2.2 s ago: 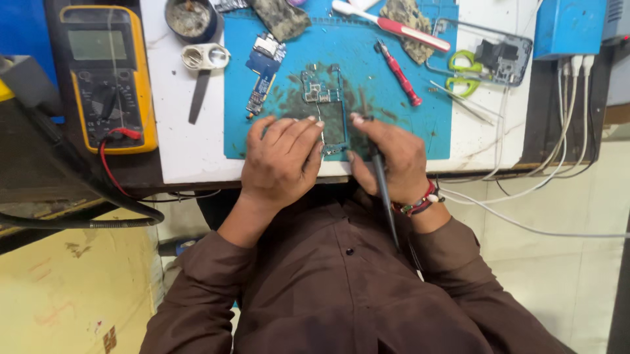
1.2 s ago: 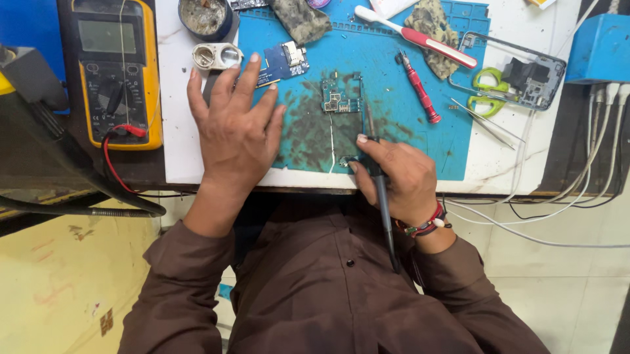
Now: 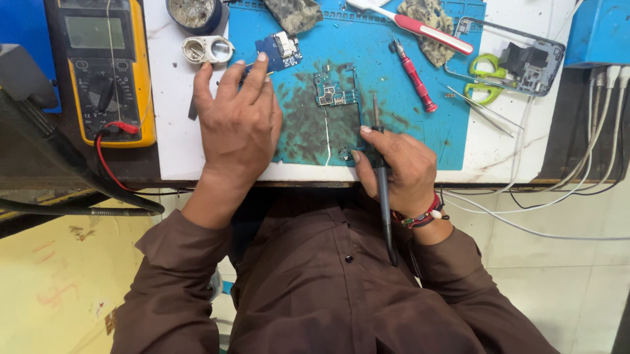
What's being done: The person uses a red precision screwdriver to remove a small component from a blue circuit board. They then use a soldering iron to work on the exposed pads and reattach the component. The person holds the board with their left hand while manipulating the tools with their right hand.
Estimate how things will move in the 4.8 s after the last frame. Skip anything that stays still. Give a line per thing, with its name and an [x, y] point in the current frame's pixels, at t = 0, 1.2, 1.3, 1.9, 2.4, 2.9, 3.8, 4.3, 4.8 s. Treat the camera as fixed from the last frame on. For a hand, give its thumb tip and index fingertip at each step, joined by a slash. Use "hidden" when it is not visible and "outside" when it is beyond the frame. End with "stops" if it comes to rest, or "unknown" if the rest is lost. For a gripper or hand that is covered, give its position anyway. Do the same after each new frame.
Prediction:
soldering iron: [381, 172] [386, 173] [386, 173] [385, 172] [386, 174] [390, 175] [400, 169] stops
dark blue L-shaped circuit board: [273, 55] [275, 56] [275, 55] [273, 40] [265, 46] stops
thin piece of solder wire: hidden hidden hidden hidden hidden [299, 113] [350, 156] [352, 154] [350, 149]
left hand: [273, 101]/[263, 83] [280, 102]/[263, 94] [284, 100]/[264, 88] [277, 82]/[267, 72] [261, 79]/[254, 83] [286, 117]/[287, 117] [344, 159]/[341, 154] [345, 157]/[340, 152] [340, 152]/[333, 148]
right hand: [359, 153]/[367, 129] [362, 151]/[370, 129] [363, 151]/[370, 129] [363, 151]/[372, 129] [364, 151]/[372, 130] [366, 151]/[375, 128] [362, 154]/[380, 138] [364, 151]/[382, 135] [366, 151]/[382, 130]

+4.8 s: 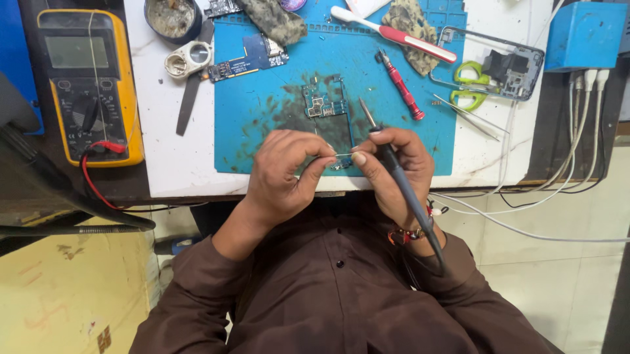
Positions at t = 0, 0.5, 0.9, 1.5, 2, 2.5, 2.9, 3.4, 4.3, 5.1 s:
soldering iron: [394, 168] [395, 164] [359, 178] [386, 165] stops
thin piece of solder wire: [344, 154] [317, 125] hidden hidden hidden hidden hidden [326, 122] [325, 121] hidden
left hand: [334, 158]/[326, 154] [313, 134]/[309, 133] [317, 118]/[314, 111] [326, 131]/[322, 128] [326, 130]/[320, 131] stops
right hand: [359, 154]/[375, 133] [365, 145]/[383, 127] [328, 175]/[355, 134] [364, 146]/[372, 136] [358, 148]/[365, 140] [356, 148]/[365, 142] [356, 149]/[364, 142] [355, 149]/[363, 142] [355, 150]/[363, 141] [355, 144]/[364, 136]

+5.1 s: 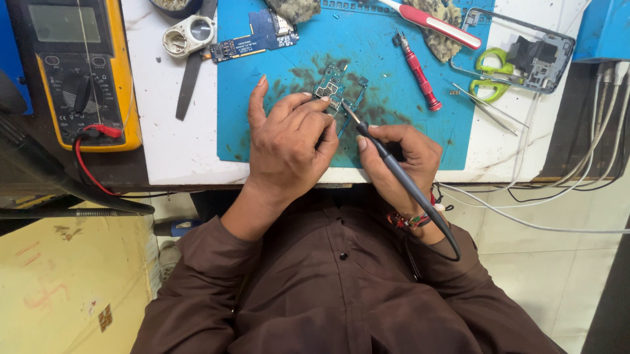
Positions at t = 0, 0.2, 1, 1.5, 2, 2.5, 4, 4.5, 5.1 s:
left hand: [333, 123]/[326, 127] [334, 121]/[331, 119] [336, 119]/[334, 113] [336, 120]/[334, 114] [336, 119]/[334, 113] [336, 119]/[334, 113] [336, 122]/[331, 118] [335, 122]/[329, 123] [334, 123]/[327, 127]

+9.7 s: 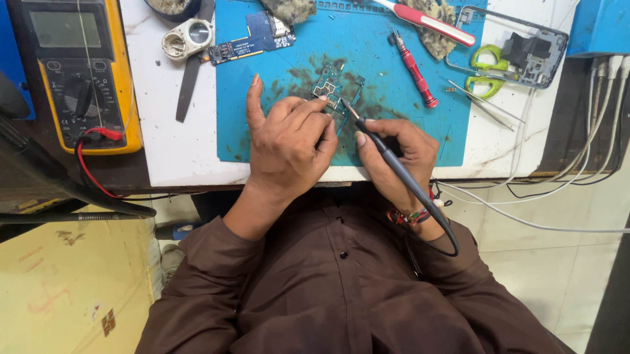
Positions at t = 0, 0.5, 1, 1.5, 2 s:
soldering iron: [388, 157] [388, 159] [387, 161] [397, 161] [407, 156]
left hand: [332, 123]/[325, 127] [331, 123]/[324, 127] [331, 123]/[324, 127] [327, 121]/[320, 121] [285, 106]/[279, 82]
right hand: [362, 135]/[371, 124] [361, 136]/[369, 125] [361, 140]/[368, 129] [368, 137]/[377, 128] [381, 130]/[392, 118]

